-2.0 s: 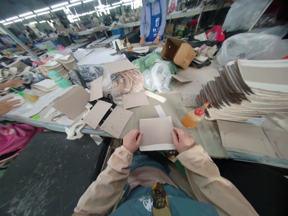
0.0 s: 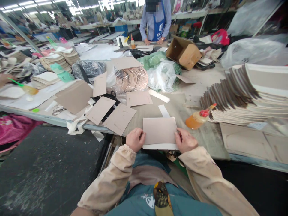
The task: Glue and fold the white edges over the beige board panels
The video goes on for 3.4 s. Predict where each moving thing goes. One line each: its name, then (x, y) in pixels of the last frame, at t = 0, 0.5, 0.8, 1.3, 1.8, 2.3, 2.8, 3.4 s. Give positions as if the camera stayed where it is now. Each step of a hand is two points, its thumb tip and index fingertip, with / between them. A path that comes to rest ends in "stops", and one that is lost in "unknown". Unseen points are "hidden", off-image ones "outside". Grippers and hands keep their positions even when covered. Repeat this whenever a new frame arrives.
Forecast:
left hand: (145, 133)/(143, 136) (145, 133)/(143, 135) (145, 133)/(142, 136) (149, 137)/(144, 129) (150, 143)/(146, 130) (149, 141)/(144, 129) stops

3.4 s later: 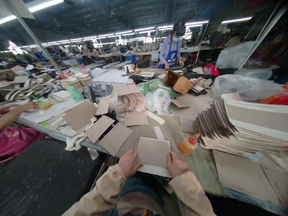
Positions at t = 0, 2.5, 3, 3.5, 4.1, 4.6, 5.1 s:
amber glue bottle with red cap: (188, 145) hidden (162, 143) (154, 143) (168, 144) (184, 146) (153, 139)
left hand: (141, 163)/(138, 150) (144, 160)/(146, 148) stops

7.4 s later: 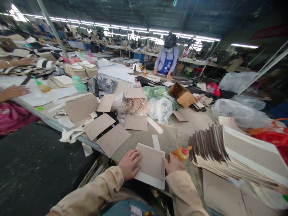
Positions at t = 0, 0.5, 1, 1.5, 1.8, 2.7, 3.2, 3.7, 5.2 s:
short white strip: (156, 142) (156, 142) (156, 142) (156, 142) (156, 142) (156, 142) (156, 142) (155, 141) (151, 154)
left hand: (139, 167)/(143, 157) (139, 167)/(143, 157) (140, 167)/(143, 156) (140, 167)/(143, 156) (140, 166)/(143, 156) (141, 166)/(144, 156) (140, 167)/(143, 156) (139, 167)/(143, 157) (142, 152)/(140, 154)
right hand: (165, 157)/(169, 154) (163, 155)/(168, 156) (163, 154)/(169, 152) (163, 154)/(168, 153) (163, 153)/(168, 151) (163, 153)/(167, 150) (159, 148)/(163, 146) (156, 146)/(157, 147) (162, 156)/(164, 151)

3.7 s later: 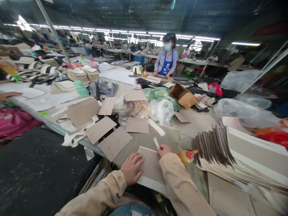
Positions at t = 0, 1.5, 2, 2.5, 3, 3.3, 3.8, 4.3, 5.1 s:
short white strip: (157, 143) (153, 158) (153, 156) stops
left hand: (142, 171)/(145, 160) (144, 156)/(142, 158) (144, 152)/(141, 154) (142, 151)/(141, 148) (141, 158)/(144, 156) stops
right hand: (158, 149)/(160, 150) (165, 160)/(167, 154) (164, 158)/(167, 152) (163, 157)/(167, 153) (163, 157)/(166, 153) (163, 157)/(166, 153) (163, 158)/(166, 153) (163, 158)/(165, 154) (163, 160)/(168, 152)

